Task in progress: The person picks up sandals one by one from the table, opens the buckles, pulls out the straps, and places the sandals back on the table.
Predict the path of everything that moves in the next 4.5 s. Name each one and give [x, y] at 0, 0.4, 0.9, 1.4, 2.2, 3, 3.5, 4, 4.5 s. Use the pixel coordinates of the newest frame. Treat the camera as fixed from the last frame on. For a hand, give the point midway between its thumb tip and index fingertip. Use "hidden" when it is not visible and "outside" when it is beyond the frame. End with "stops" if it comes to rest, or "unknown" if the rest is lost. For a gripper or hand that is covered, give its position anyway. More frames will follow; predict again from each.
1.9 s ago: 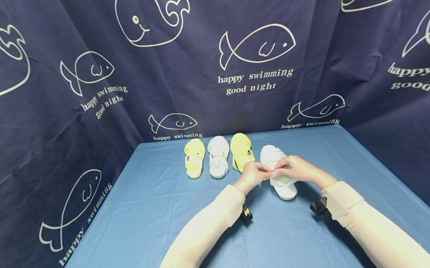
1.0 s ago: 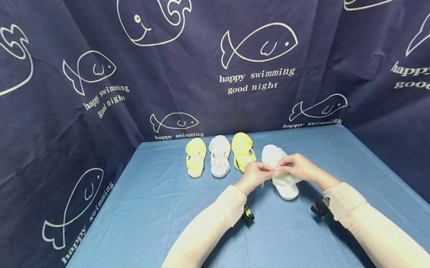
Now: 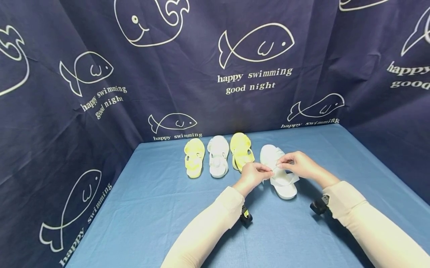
right hand: [283, 167] [282, 168] [277, 171] [280, 172] [287, 170] [306, 162] [315, 156] [314, 150] [305, 144]

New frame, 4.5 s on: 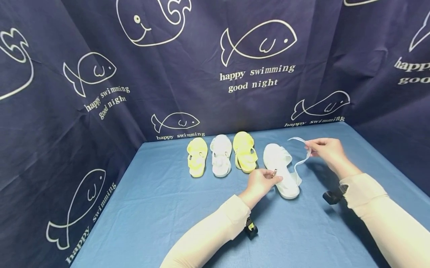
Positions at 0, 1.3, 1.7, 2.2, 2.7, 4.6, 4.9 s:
white sandal: [282, 171] [282, 170] [282, 171] [281, 171] [282, 171] [279, 163] [278, 160]
left hand: [283, 177] [283, 178] [283, 178] [281, 176] [282, 176] [281, 168] [279, 164]
right hand: [309, 143] [287, 146] [289, 144] [298, 146] [306, 155] [297, 169] [294, 164]

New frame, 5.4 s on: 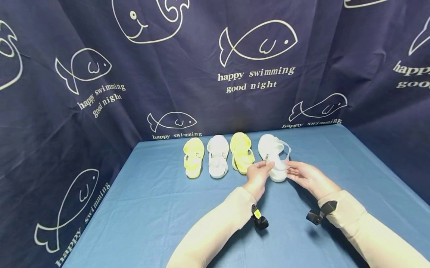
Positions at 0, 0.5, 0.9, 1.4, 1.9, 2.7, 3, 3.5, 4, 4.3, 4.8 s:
white sandal: [273, 158] [272, 155] [271, 153] stops
left hand: [276, 163] [274, 158] [275, 157] [277, 155] [277, 155] [274, 151] [268, 147] [251, 144] [242, 150] [241, 153] [243, 157]
right hand: [288, 162] [285, 157] [285, 155] [285, 152] [285, 152] [291, 146] [289, 145] [273, 147] [265, 148] [259, 153] [257, 160]

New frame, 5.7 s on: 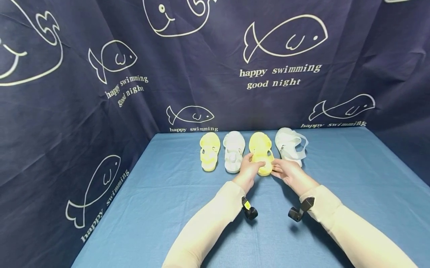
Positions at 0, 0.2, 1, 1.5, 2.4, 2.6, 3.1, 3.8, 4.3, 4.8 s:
yellow sandal: [262, 154] [262, 155] [264, 162] [265, 167] [267, 175] stops
left hand: [263, 158] [264, 159] [266, 168] [267, 174] [269, 183] [268, 183] [268, 183] [269, 183] [268, 183] [265, 181]
right hand: [278, 162] [279, 164] [280, 173] [281, 179] [284, 188] [285, 183] [280, 164] [266, 158] [261, 169] [265, 176]

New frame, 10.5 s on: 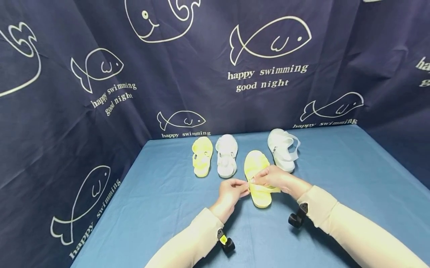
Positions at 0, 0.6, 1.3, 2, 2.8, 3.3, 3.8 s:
left hand: [253, 185] [252, 184] [253, 181] [253, 183] [253, 179] [252, 175] [251, 175]

